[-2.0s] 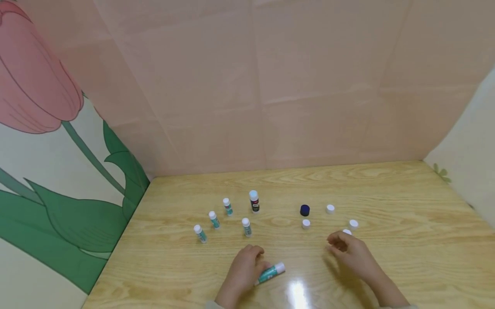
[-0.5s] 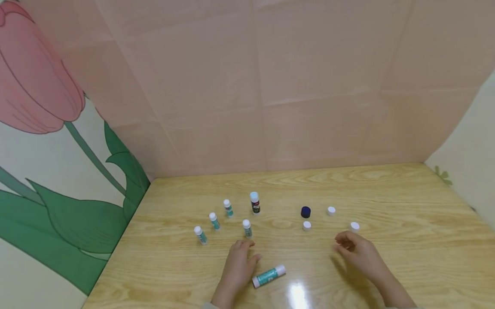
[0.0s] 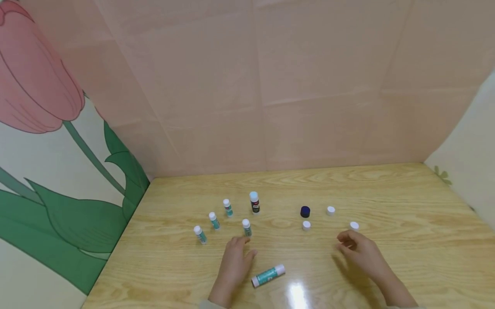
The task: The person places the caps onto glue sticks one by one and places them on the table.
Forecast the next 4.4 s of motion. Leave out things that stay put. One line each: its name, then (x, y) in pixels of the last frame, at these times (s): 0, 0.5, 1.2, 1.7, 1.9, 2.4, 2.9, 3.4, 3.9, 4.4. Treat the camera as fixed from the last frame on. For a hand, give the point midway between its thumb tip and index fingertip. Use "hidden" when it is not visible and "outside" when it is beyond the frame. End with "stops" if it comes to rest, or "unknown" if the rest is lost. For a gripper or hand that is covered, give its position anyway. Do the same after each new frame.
left hand: (266, 243) (263, 241) (260, 239) (259, 236) (259, 235) (260, 233) (260, 231) (260, 229) stops

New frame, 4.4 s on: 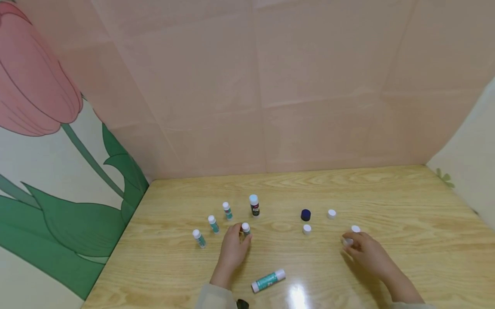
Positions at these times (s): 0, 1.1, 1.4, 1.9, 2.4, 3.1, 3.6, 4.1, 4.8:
teal and white glue stick: (246, 231) (246, 233) (244, 235) (245, 235) (247, 237) (250, 239) (253, 242) (255, 245) (258, 248)
white glue stick cap: (348, 241) (351, 250) (348, 253) (343, 253) (339, 252) (334, 251) (329, 252) (326, 251) (324, 250)
left hand: (260, 229) (262, 233) (260, 234) (261, 233) (265, 235) (267, 235) (270, 238) (273, 241) (276, 245)
right hand: (355, 242) (359, 250) (358, 252) (355, 252) (351, 252) (347, 250) (342, 251) (339, 250) (338, 249)

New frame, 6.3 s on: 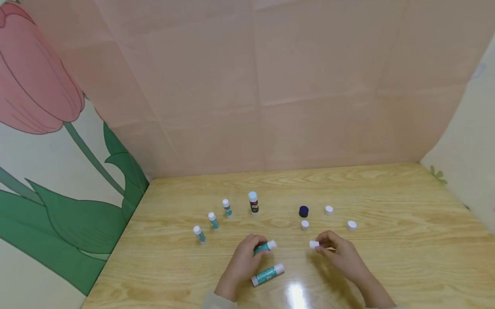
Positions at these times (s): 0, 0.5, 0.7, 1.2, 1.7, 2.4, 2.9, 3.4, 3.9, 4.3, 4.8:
teal and white glue stick: (264, 248) (267, 250) (267, 250) (268, 250) (269, 251) (270, 252) (272, 253) stops
white glue stick cap: (314, 245) (312, 246) (311, 246) (309, 246) (307, 247) (303, 247) (301, 247) (299, 248) (298, 249) stops
right hand: (329, 245) (326, 246) (325, 246) (323, 247) (320, 246) (317, 247) (316, 249) (314, 249) (312, 249) stops

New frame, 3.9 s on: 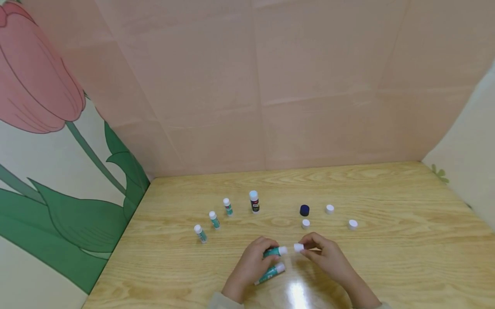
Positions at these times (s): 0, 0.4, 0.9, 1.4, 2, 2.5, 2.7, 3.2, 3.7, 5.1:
white glue stick cap: (299, 247) (298, 248) (296, 249) (294, 251) (293, 251) (292, 252) (292, 253) (291, 253) (289, 254) (286, 254)
right hand: (312, 248) (312, 249) (310, 250) (308, 250) (306, 252) (305, 252) (305, 253) (304, 254) (303, 254) (299, 254)

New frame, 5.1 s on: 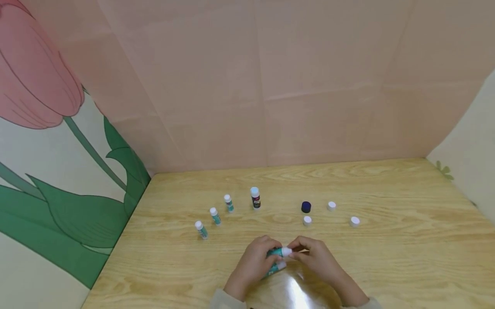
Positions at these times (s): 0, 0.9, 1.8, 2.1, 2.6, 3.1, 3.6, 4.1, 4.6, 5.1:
teal and white glue stick: (276, 252) (271, 250) (260, 251) (256, 251) (252, 251) (247, 252) (245, 254) (243, 255) stops
white glue stick cap: (287, 251) (281, 248) (268, 247) (264, 247) (259, 247) (253, 247) stops
left hand: (296, 253) (291, 250) (277, 251) (274, 252) (268, 253) (263, 254) (260, 255) (259, 256) (260, 255) (258, 252)
right hand: (300, 252) (305, 248) (322, 244) (328, 242) (338, 238) (346, 234) (355, 230) (361, 228) stops

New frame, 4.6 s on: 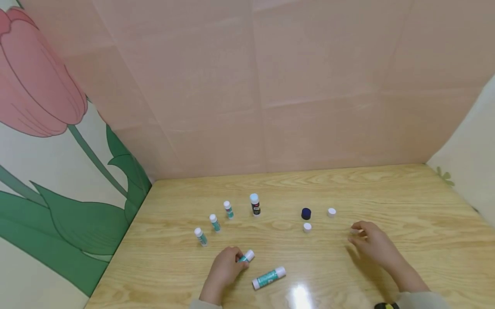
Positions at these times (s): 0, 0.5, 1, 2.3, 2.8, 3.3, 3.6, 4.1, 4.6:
white glue stick cap: (357, 231) (357, 231) (357, 231) (357, 231) (357, 231) (357, 231) (355, 234) (356, 237) (353, 241)
left hand: (259, 261) (257, 259) (248, 257) (219, 247) (214, 238) stops

